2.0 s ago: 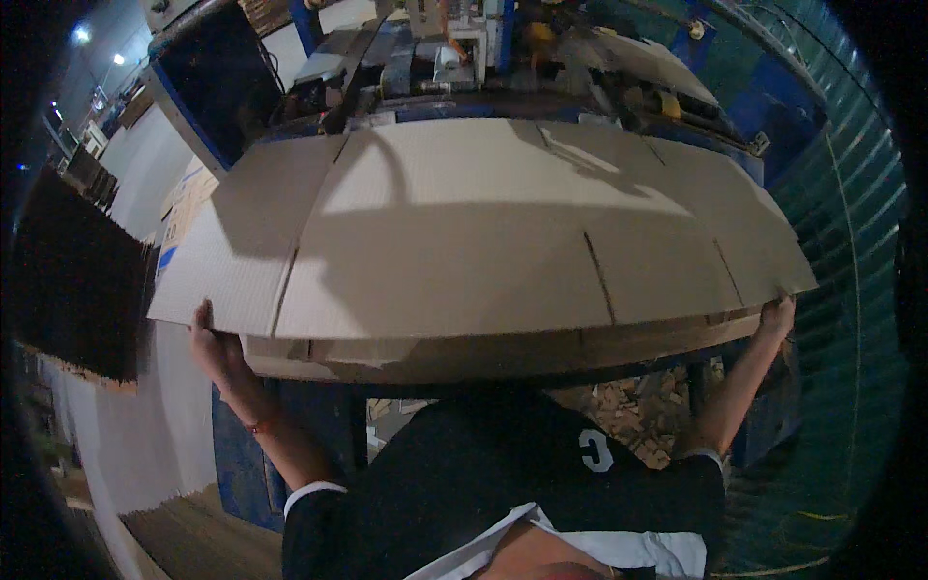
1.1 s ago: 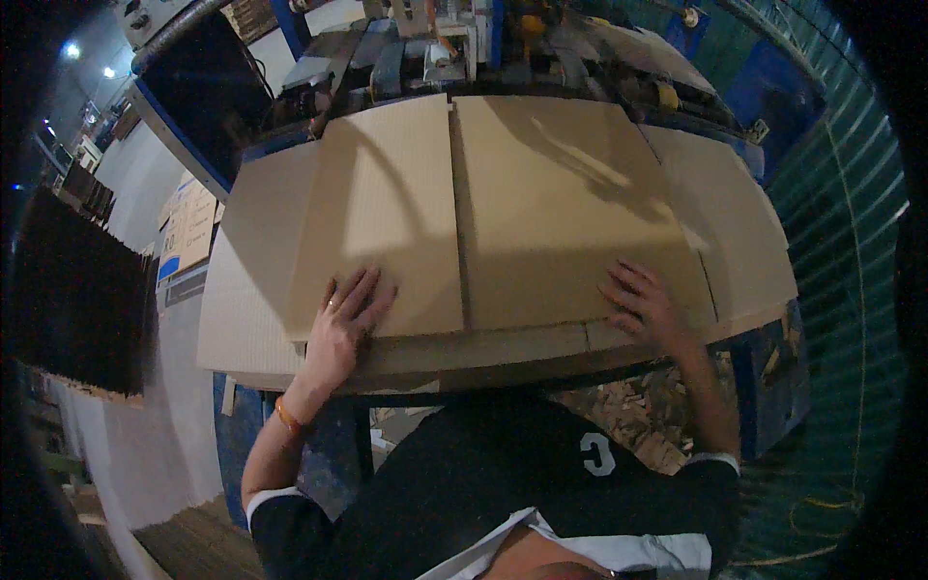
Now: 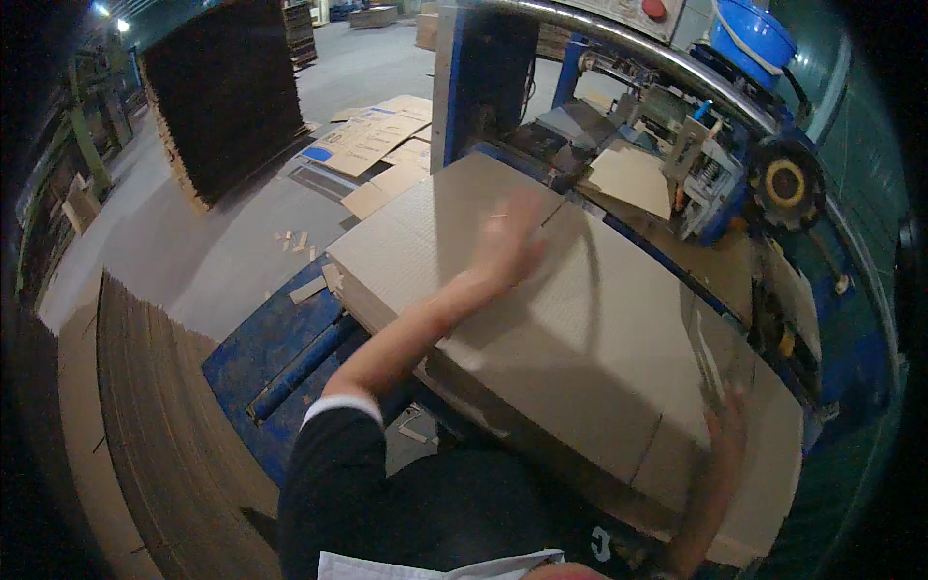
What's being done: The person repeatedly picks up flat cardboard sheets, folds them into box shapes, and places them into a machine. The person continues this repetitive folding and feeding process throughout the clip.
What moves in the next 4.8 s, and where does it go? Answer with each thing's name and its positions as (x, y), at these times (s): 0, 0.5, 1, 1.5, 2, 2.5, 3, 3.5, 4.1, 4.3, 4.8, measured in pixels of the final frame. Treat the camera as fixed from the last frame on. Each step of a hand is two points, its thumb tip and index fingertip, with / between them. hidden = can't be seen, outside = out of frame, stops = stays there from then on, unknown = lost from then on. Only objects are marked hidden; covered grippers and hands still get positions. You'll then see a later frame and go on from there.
brown cardboard sheet: (580, 326) (576, 322) (605, 363) (622, 365) (638, 338) (663, 265) (643, 165) hidden hidden hidden hidden
brown cardboard sheet: hidden hidden hidden (584, 353) (584, 353) (584, 353) (584, 353) (606, 342) (626, 379) (612, 383) (618, 358)
left hand: (531, 245)/(519, 199) (399, 261)/(344, 245) (370, 254)/(366, 240) (477, 376)/(521, 371) (503, 337)/(542, 330) (566, 243)/(590, 213) (381, 268)/(338, 257) (332, 208)/(329, 195) (371, 248)/(374, 229) (453, 358)/(473, 331) (498, 375)/(535, 366)
right hand: (705, 413)/(722, 389) (756, 521)/(769, 525) (749, 555)/(765, 555) (636, 518)/(650, 497) (657, 469)/(680, 435) (701, 367)/(718, 349) (731, 516)/(744, 522) (761, 538)/(767, 540) (750, 551)/(767, 545) (657, 529)/(666, 515) (631, 494)/(653, 459)

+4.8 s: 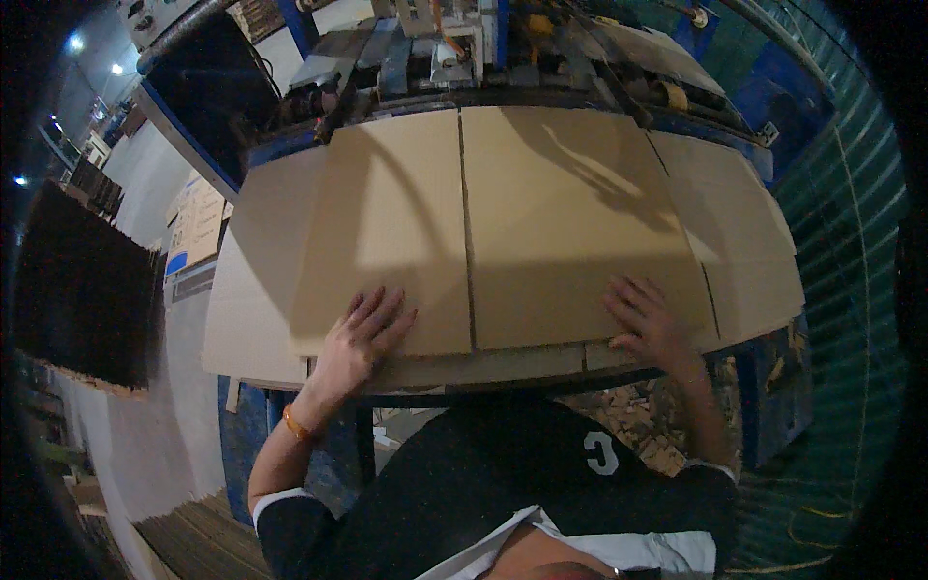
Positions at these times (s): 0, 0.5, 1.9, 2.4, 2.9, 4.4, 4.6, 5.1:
brown cardboard sheet: (493, 232) (492, 134) hidden hidden hidden hidden hidden hidden
brown cardboard sheet: (258, 268) (258, 268) (485, 263) (492, 239) (487, 136) hidden hidden hidden
brown cardboard sheet: hidden hidden (754, 242) (754, 242) (754, 242) (490, 256) (499, 265) (500, 243)
left hand: (387, 342)/(410, 308) (400, 180)/(412, 140) (232, 342)/(226, 323) (359, 356)/(383, 317) (386, 187)/(382, 149) (205, 319)/(206, 308) (272, 358)/(265, 338) (378, 354)/(404, 319)
right hand: (615, 344)/(610, 298) (596, 200)/(596, 162) (713, 364)/(717, 348) (648, 343)/(637, 323) (618, 201)/(615, 167) (800, 303)/(812, 288) (731, 367)/(746, 348) (653, 344)/(642, 321)

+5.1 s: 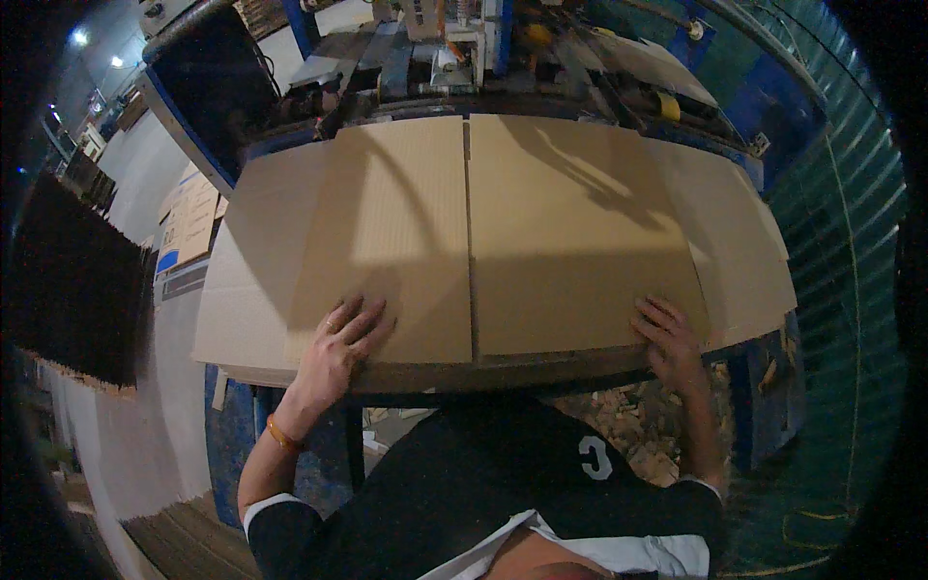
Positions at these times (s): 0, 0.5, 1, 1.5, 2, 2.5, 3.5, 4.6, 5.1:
brown cardboard sheet: (490, 239) (489, 165) (484, 80) hidden hidden hidden hidden hidden hidden
brown cardboard sheet: (254, 261) (254, 261) (254, 261) (524, 249) (513, 218) (498, 261) (489, 134) hidden hidden
brown cardboard sheet: hidden hidden hidden hidden hidden (260, 252) (260, 252) (512, 259) (483, 257)
left hand: (364, 351)/(391, 316) (370, 245)/(380, 200) (315, 226)/(279, 193) (203, 321)/(181, 329) (146, 257)/(109, 258) (313, 358)/(311, 324) (380, 179)/(375, 138) (223, 334)/(204, 332) (257, 338)/(227, 341)
right hand: (645, 344)/(634, 320) (619, 250)/(617, 211) (657, 229)/(670, 195) (736, 286)/(755, 291) (775, 272)/(785, 270) (645, 377)/(642, 364) (590, 198)/(589, 173) (772, 356)/(790, 343) (611, 368)/(598, 346)

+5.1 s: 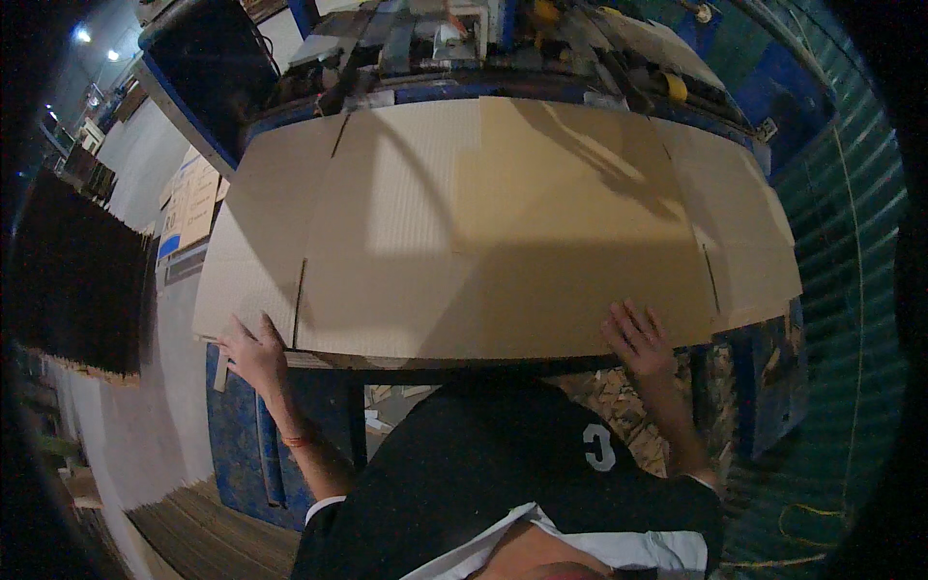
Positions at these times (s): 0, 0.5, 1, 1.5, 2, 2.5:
brown cardboard sheet: (486, 232) (477, 242) (507, 229) (487, 147) (485, 117) (453, 59)
left hand: (257, 318)/(228, 322) (199, 334)/(180, 330) (381, 345)/(408, 315) (372, 229)/(378, 181) (391, 138)/(396, 111) (401, 151)/(369, 114)
right hand: (614, 349)/(602, 326) (634, 353)/(627, 340) (622, 345)/(618, 330) (586, 256)/(580, 212) (582, 169)/(586, 141) (640, 160)/(654, 134)

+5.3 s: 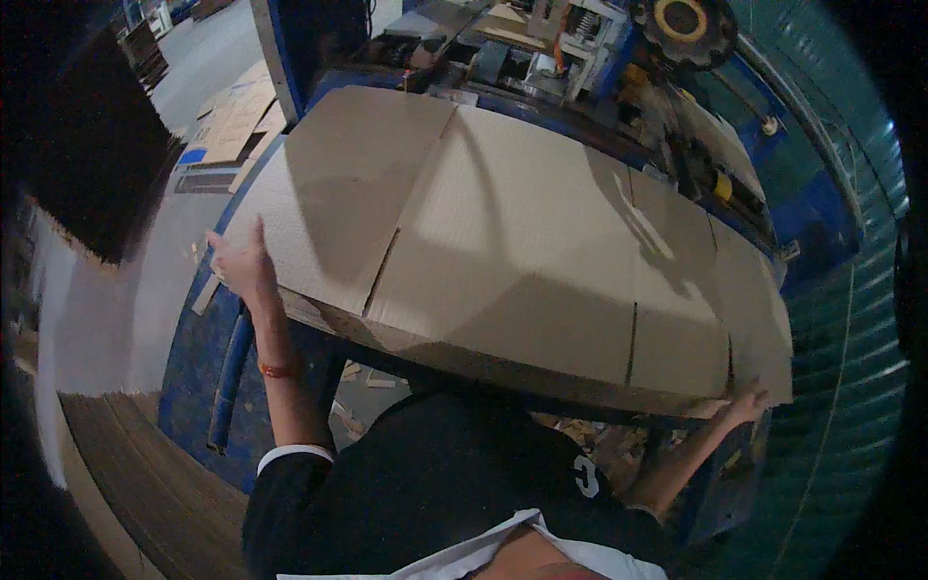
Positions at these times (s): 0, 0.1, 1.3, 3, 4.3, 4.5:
brown cardboard sheet: (529, 239) (531, 241) (553, 204) hidden hidden hidden
brown cardboard sheet: hidden hidden (520, 334) (567, 275) (584, 277) (583, 272)
left hand: (259, 228)/(218, 237) (242, 225)/(210, 229) (420, 245)/(452, 210) (227, 242)/(208, 236) (404, 333)/(439, 313) (411, 335)/(445, 313)
right hand: (754, 383)/(760, 378) (763, 385)/(768, 381) (635, 351)/(642, 319) (706, 433)/(724, 418) (661, 411)/(659, 396) (657, 406)/(655, 387)

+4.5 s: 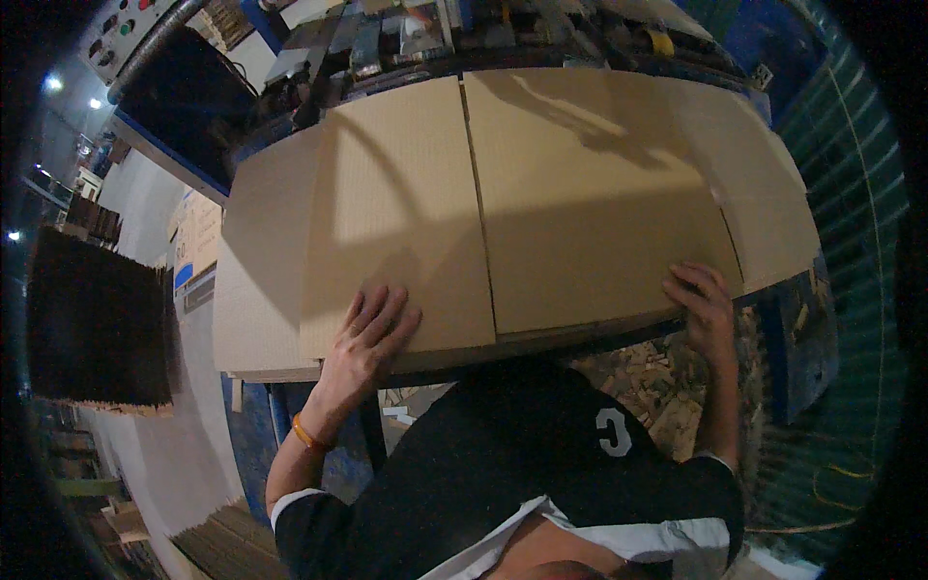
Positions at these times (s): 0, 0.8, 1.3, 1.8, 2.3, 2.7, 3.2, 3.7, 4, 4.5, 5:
brown cardboard sheet: (508, 210) (470, 74) (391, 32) hidden hidden hidden hidden hidden hidden hidden hidden
brown cardboard sheet: (261, 254) (261, 254) (261, 254) (552, 191) (534, 197) (505, 190) (444, 231) (468, 233) (471, 227) (486, 226) (483, 217)
stack of flat cardboard sheets: (500, 345) (500, 345) (500, 345) (551, 342) (540, 346) (236, 279) stops
left hand: (396, 342)/(413, 309) (346, 151)/(353, 114) (305, 293)/(280, 258) (258, 355)/(236, 363) (244, 346)/(236, 356) (220, 361)/(208, 355) (208, 331)/(208, 318) (356, 365)/(369, 330) (344, 366)/(355, 327) (288, 221)/(287, 223) (300, 217)/(288, 210)
right hand: (680, 301)/(668, 283) (567, 126)/(566, 102) (770, 247)/(782, 239) (800, 260)/(796, 254) (798, 261)/(800, 260) (762, 241)/(779, 246) (818, 260)/(840, 245) (619, 356)/(590, 336) (644, 297)/(639, 267) (675, 137)/(671, 145) (667, 142)/(673, 132)

